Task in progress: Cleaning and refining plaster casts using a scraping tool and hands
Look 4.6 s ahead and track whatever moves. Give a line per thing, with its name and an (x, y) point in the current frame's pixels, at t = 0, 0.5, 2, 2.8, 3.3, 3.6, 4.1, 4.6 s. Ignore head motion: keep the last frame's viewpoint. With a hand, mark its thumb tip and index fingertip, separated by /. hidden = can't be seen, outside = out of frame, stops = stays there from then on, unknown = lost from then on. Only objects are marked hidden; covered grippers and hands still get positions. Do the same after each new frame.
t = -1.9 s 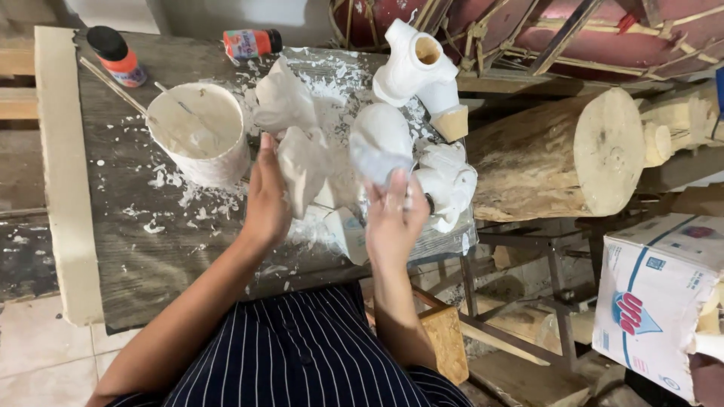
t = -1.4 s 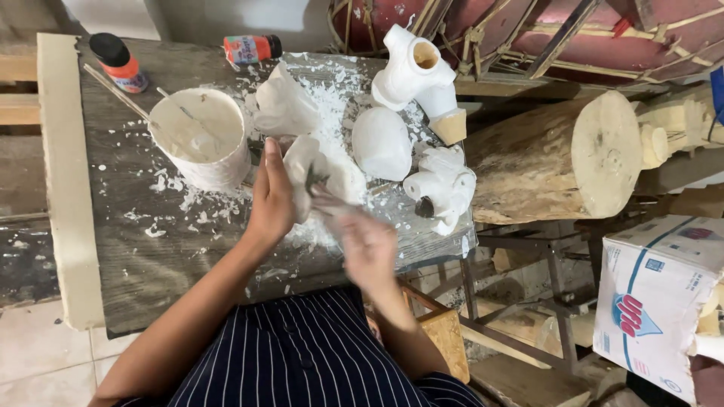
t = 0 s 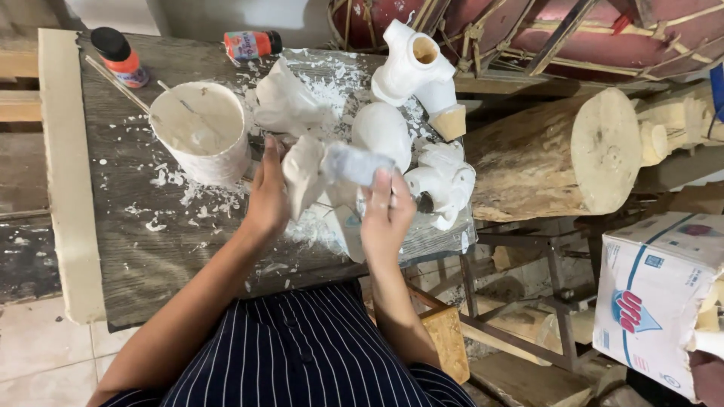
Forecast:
white plaster mask-like cast: (305, 173) (307, 165) (305, 167) (309, 167) (321, 169) (314, 164) (318, 171) (316, 169)
gray sandpaper scraper piece: (356, 165) (348, 186) (340, 160) (328, 150) (375, 167) (334, 157) (326, 132) (335, 160)
left hand: (273, 139)/(287, 144) (267, 130)/(283, 129) (268, 139)/(311, 138) (281, 135)/(295, 123) (293, 140)/(304, 126) (286, 141)/(309, 129) (301, 140)/(315, 124) (288, 135)/(313, 125)
right hand: (379, 176)/(364, 171) (362, 207)/(360, 201) (345, 202)/(336, 178) (336, 200)/(322, 175) (386, 179)/(369, 176) (335, 207)/(324, 185) (345, 182)/(321, 178) (362, 190)/(348, 186)

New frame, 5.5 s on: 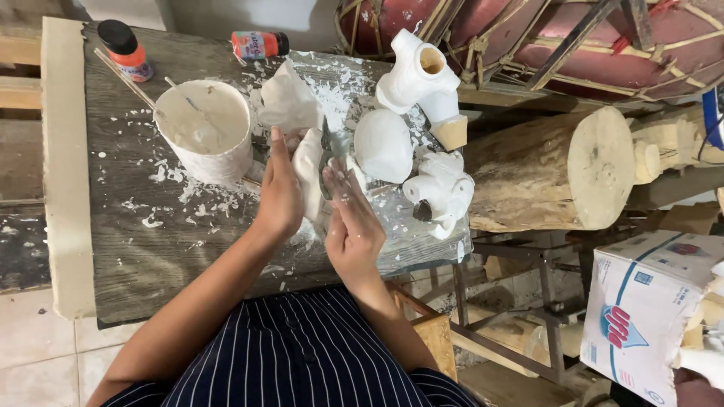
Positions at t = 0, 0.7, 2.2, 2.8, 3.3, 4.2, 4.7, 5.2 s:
white plaster mask-like cast: (310, 173) (313, 163) (309, 166) (307, 164) (293, 162) (291, 174) (289, 181) (285, 185)
gray sandpaper scraper piece: (327, 153) (407, 157) (381, 188) (386, 205) (325, 198) stops
white tub of plaster: (206, 130) (206, 130) (206, 130) (206, 130) (206, 130) (206, 130) (206, 130) (222, 127)
thin metal stirring tool: (188, 98) (188, 98) (188, 98) (188, 98) (188, 98) (221, 113) (225, 107) (244, 124)
left hand: (279, 123)/(302, 129) (256, 121)/(314, 119) (275, 129)/(315, 140) (310, 153)/(309, 151) (301, 174)/(279, 130) (301, 190)/(279, 141) (290, 221)/(267, 166) (264, 164)/(162, 88)
right hand: (339, 201)/(326, 180) (428, 179)/(407, 208) (408, 199)/(406, 192) (378, 200)/(378, 188) (234, 90)/(218, 68) (220, 120)/(210, 115) (221, 113)/(221, 110) (244, 131)/(238, 119)

